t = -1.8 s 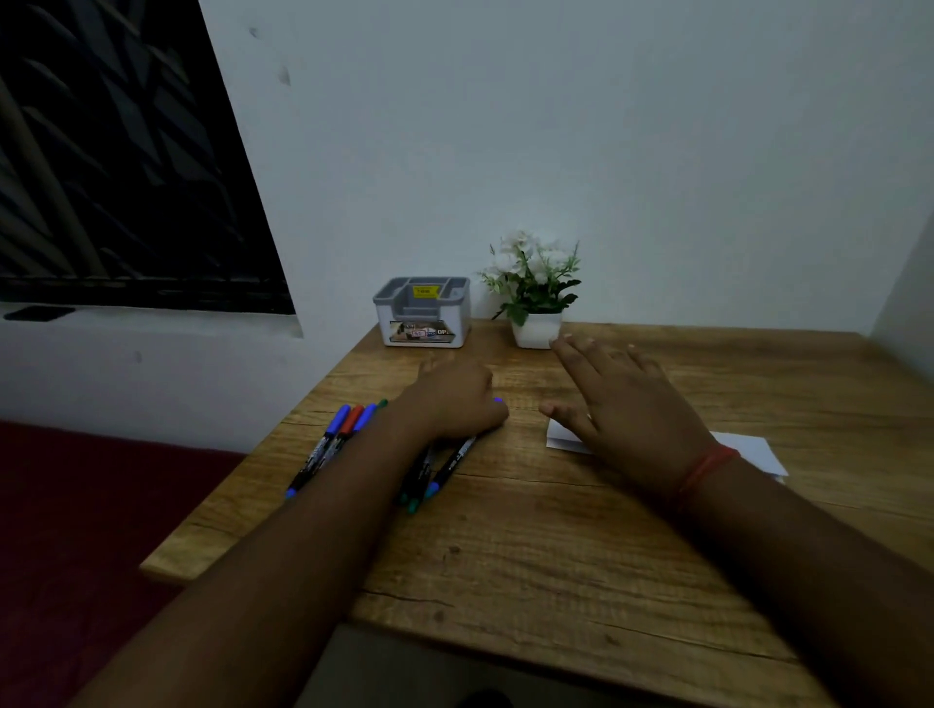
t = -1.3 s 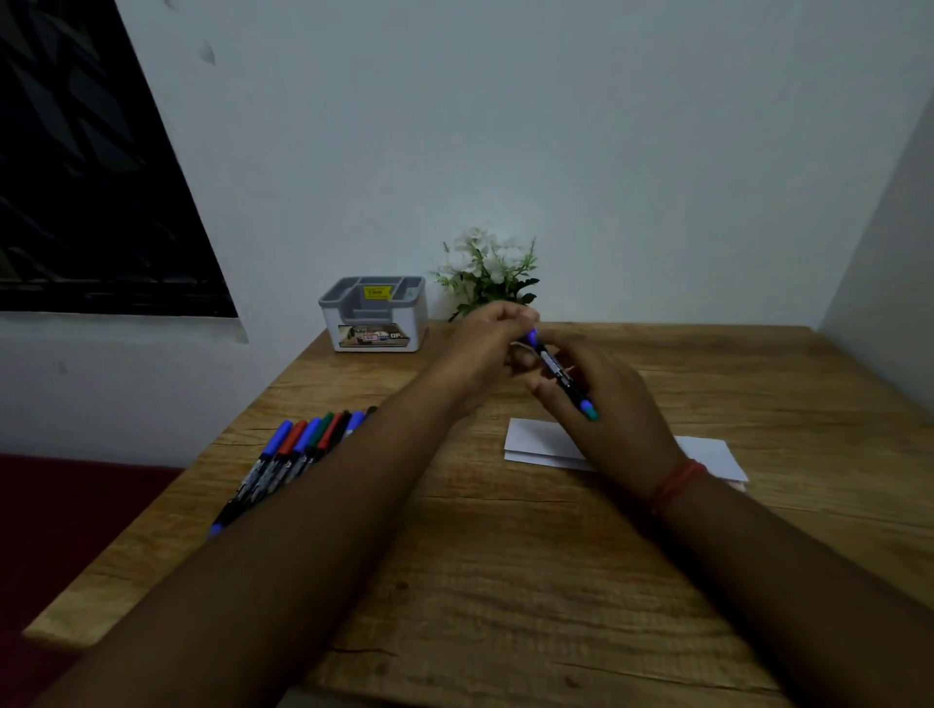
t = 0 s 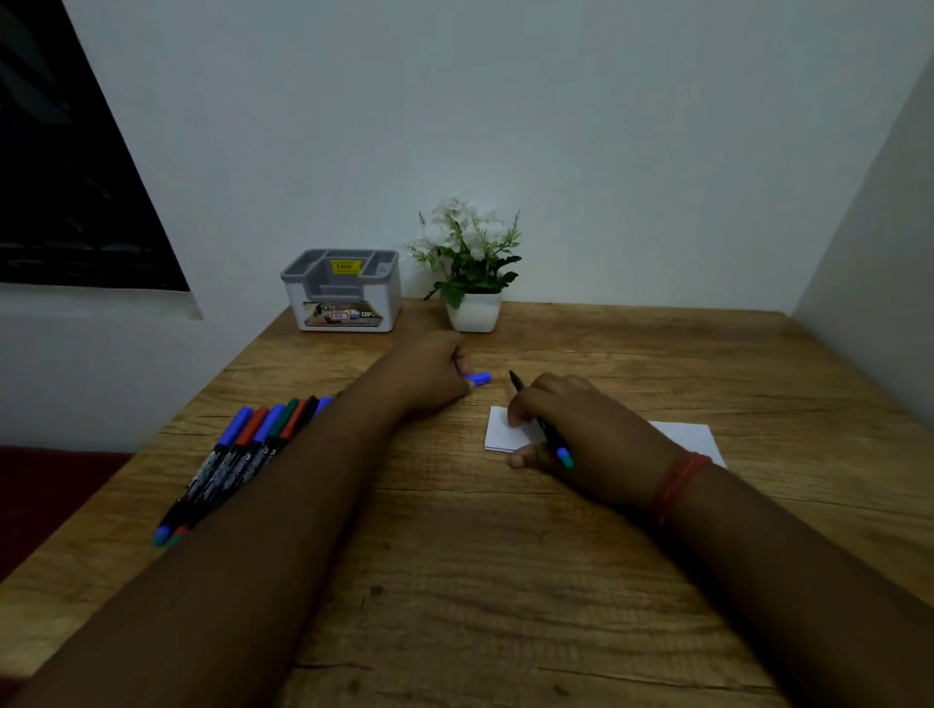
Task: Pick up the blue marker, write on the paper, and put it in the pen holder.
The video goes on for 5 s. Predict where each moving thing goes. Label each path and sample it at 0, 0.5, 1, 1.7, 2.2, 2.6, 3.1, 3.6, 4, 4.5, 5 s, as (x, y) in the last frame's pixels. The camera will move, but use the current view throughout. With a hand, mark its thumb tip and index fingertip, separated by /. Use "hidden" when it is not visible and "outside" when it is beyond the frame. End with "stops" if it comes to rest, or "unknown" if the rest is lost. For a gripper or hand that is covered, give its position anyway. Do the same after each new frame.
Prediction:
blue marker: (543, 423) (571, 451) (600, 394) (570, 414) (573, 413) (575, 411) (579, 410) (581, 407) (592, 397) (628, 372) (629, 365)
blue marker cap: (479, 380) (478, 380) (478, 380) (478, 380) (478, 380) (478, 380) (478, 380) (478, 380) (478, 380) (478, 380) (500, 365)
folded white paper: (603, 439) (585, 430) (575, 435) stops
left hand: (473, 384)/(468, 373) (499, 433)/(490, 353) (500, 442)/(492, 351) (500, 442)/(490, 355) (501, 443)/(492, 352) (500, 442)/(490, 351) (501, 443)/(491, 349) (499, 440)/(491, 345) (499, 440)/(491, 344) (500, 394)/(489, 333) (503, 375)/(504, 359)
right hand: (505, 457)/(503, 418) (548, 482)/(521, 465) (532, 417)/(541, 409) (518, 439)/(519, 432) (522, 441)/(524, 435) (524, 436)/(529, 432) (530, 436)/(534, 433) (532, 434)/(536, 429) (541, 418)/(544, 414) (568, 376)/(575, 370) (578, 363)/(577, 356)

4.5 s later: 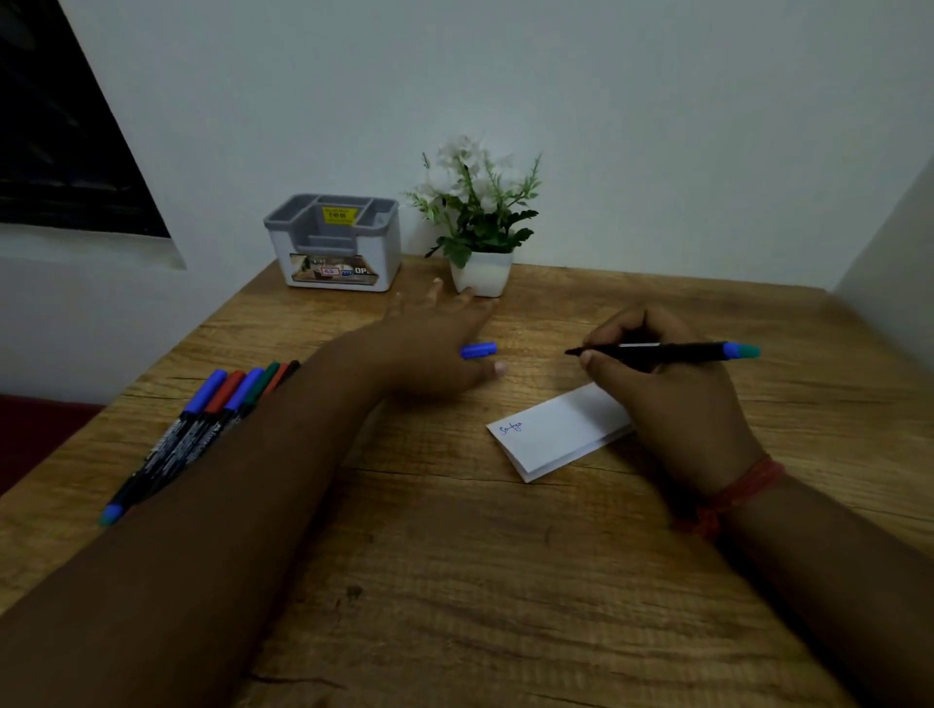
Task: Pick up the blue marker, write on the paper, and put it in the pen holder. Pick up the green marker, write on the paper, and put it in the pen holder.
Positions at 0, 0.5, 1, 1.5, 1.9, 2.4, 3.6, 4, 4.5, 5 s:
blue marker: (664, 352) (658, 344) (651, 346) (645, 349) (647, 343) (650, 291) (380, 203) (389, 203) stops
blue marker cap: (477, 350) (507, 335) (528, 346) (533, 346) (564, 347) (577, 337) (382, 182) (397, 172) stops
green marker: hidden hidden hidden hidden hidden hidden (337, 462) (337, 462) (337, 462) (402, 465)
green marker cap: hidden hidden hidden hidden hidden hidden (350, 407) (350, 407) (350, 407) (388, 411)
left hand: (505, 368)/(496, 298) (510, 347)/(511, 328) (536, 361)/(542, 339) (543, 360)/(549, 338) (572, 354)/(576, 341) (539, 284)/(535, 198) (327, 269)/(279, 188) (337, 291)/(302, 209) (349, 392)/(389, 365) (386, 405)/(407, 404)
right hand: (586, 352)/(594, 345) (599, 337)/(599, 329) (594, 341)/(593, 337) (591, 344)/(595, 339) (582, 343)/(591, 345) (613, 289)/(594, 302) (376, 146)/(367, 154) (387, 125)/(355, 92) (505, 296)/(482, 262) (558, 359)/(543, 333)

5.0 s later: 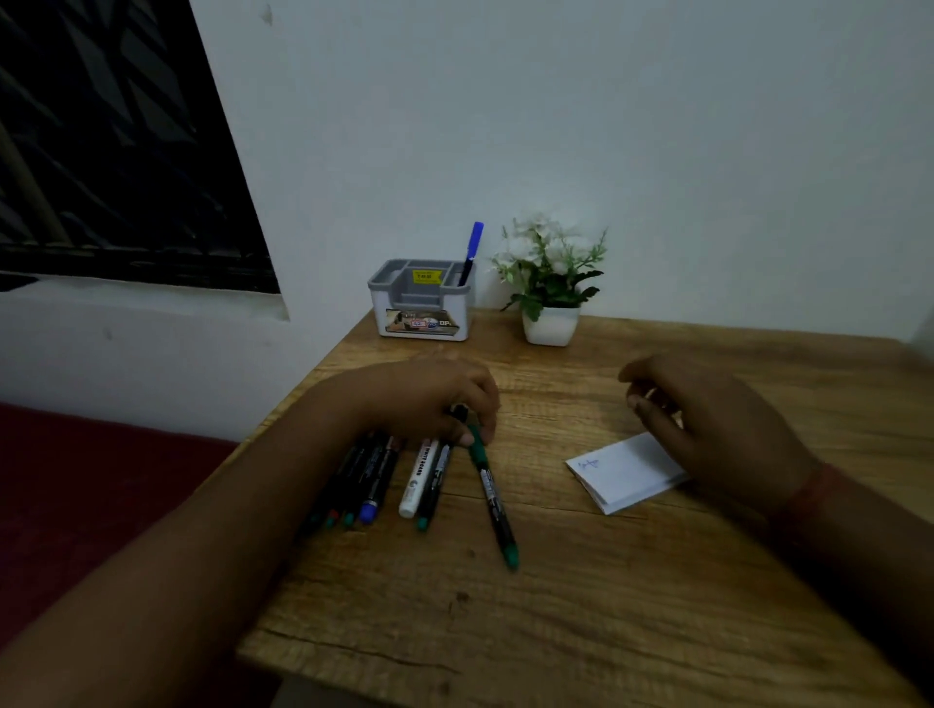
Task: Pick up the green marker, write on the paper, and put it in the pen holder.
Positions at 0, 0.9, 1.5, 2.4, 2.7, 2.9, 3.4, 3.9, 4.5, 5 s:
green marker: (490, 493) (688, 394) (710, 437) (679, 427) (677, 440) (723, 416) (709, 438) (699, 441) (701, 439) (706, 435)
green marker cap: (476, 445) (631, 375) (550, 332) (595, 395) stops
left hand: (474, 440)/(493, 440) (625, 358)/(634, 375) (536, 311)/(551, 330) (628, 399)/(587, 319) (632, 438)/(594, 350) (633, 441)/(595, 350) (627, 440)/(595, 350) stops
right hand: (630, 404)/(615, 380) (649, 382)/(654, 388) (658, 403)/(660, 409) (642, 414)/(635, 389) (645, 459)/(637, 400) (681, 386)/(655, 399) (640, 453)/(638, 449) (630, 456)/(630, 453) (633, 455)/(634, 452) (638, 452)/(640, 448)

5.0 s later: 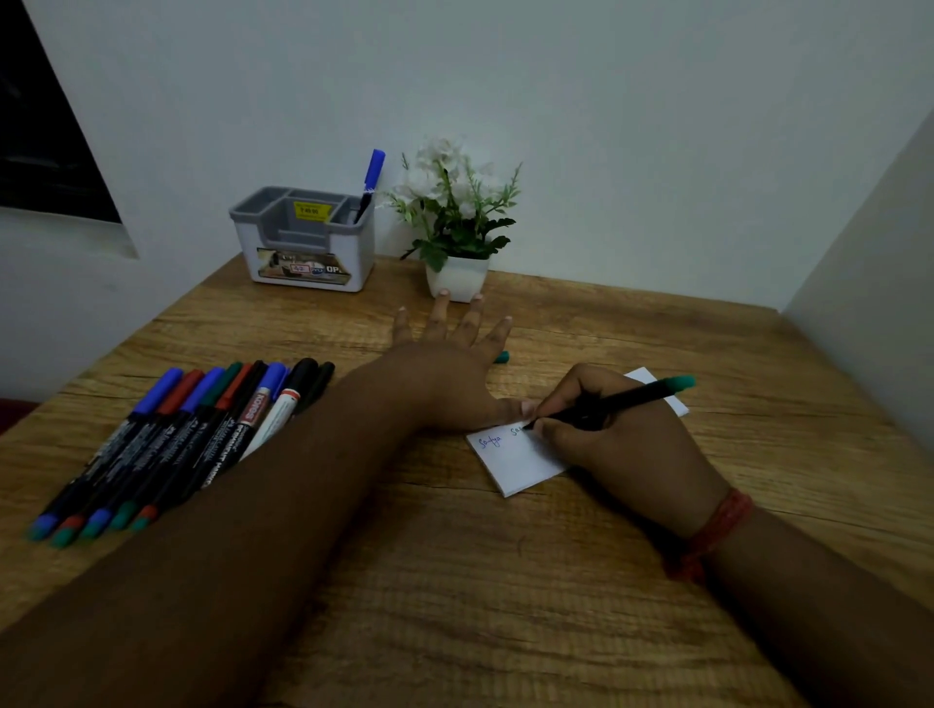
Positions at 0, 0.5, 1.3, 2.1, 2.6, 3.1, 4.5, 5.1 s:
green marker: (610, 403) (613, 403) (637, 382) (666, 363) (683, 351) (675, 353) (501, 225) (359, 175)
green marker cap: (501, 358) (501, 358) (501, 358) (497, 359) (545, 336) (558, 342) (506, 298) hidden
left hand: (533, 404)/(509, 313) (534, 406)/(511, 312) (534, 405)/(516, 311) (505, 360)/(505, 348) (548, 334)/(555, 316) (562, 347)/(568, 325) (418, 233)/(382, 143) (329, 242)/(272, 155)
right hand: (540, 421)/(542, 417) (544, 424)/(548, 422) (564, 397)/(566, 399) (600, 356)/(601, 335) (625, 338)/(624, 339) (613, 342)/(615, 343) (498, 257)/(495, 262) (367, 126)/(372, 128)

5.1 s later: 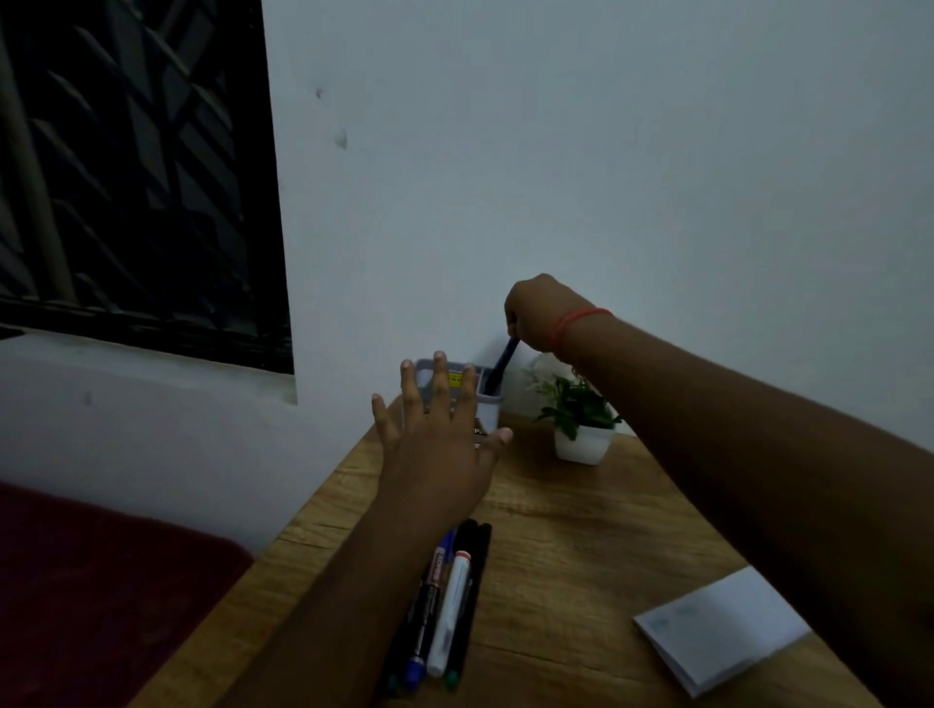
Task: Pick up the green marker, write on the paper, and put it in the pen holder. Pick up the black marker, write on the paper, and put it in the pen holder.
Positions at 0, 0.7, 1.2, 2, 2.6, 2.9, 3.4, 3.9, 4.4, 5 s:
black marker: (470, 604) (470, 604) (470, 604) (565, 606) (820, 576) (826, 572) (859, 568) (868, 563) (880, 589) (833, 606)
black marker cap: (482, 545) (482, 545) (482, 545) (602, 536) (701, 528) (700, 509) (635, 504) hidden hidden hidden
left hand: (504, 423)/(466, 357) (497, 437)/(462, 375) (496, 532)/(492, 512) (565, 498)/(559, 499) (708, 495)/(722, 527) (700, 477)/(720, 510) (655, 504)/(643, 499) (678, 507)/(642, 435) (705, 538)/(664, 451) (693, 547)/(661, 467)
right hand: (517, 325)/(518, 324) (512, 309)/(509, 298) (682, 523)/(671, 492) (717, 595)/(685, 558) (740, 552)/(733, 532) (740, 533)/(748, 547) (763, 520)/(764, 520) (767, 520)/(757, 505) (762, 571)/(767, 570) (739, 607)/(742, 597)

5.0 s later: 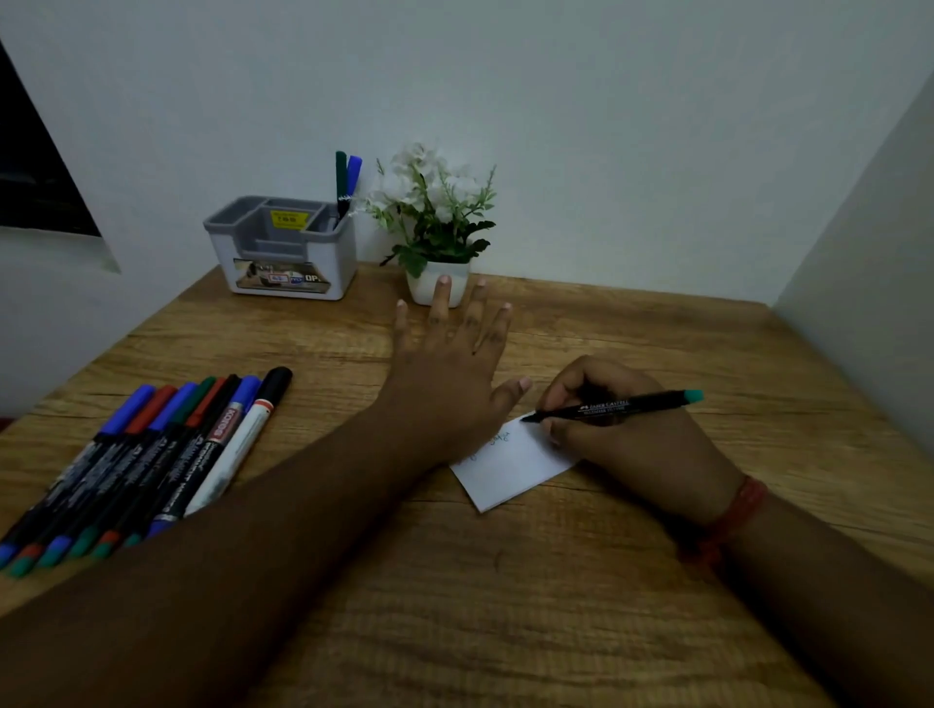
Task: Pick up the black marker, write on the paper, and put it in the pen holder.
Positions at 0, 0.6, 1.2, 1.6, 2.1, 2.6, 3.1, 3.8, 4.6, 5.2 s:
black marker: (614, 407) (607, 396) (607, 394) (608, 393) (611, 391) (617, 388) (625, 380) (667, 366) (673, 352) (649, 359)
black marker cap: hidden hidden hidden hidden hidden hidden hidden (480, 355) (527, 342) (557, 357)
left hand: (525, 373)/(504, 296) (526, 379)/(502, 298) (530, 383)/(506, 295) (529, 381)/(506, 293) (531, 382)/(507, 294) (530, 380)/(506, 292) (529, 382)/(504, 294) (484, 353)/(480, 333) (517, 336)/(526, 327) (556, 355)/(567, 347)
right hand: (549, 423)/(550, 413) (541, 421)/(543, 418) (543, 418)/(547, 416) (544, 416)/(549, 416) (547, 417)/(553, 416) (555, 418)/(559, 416) (562, 408)/(567, 405) (591, 362)/(597, 346) (610, 348)/(601, 340) (588, 360)/(595, 356)

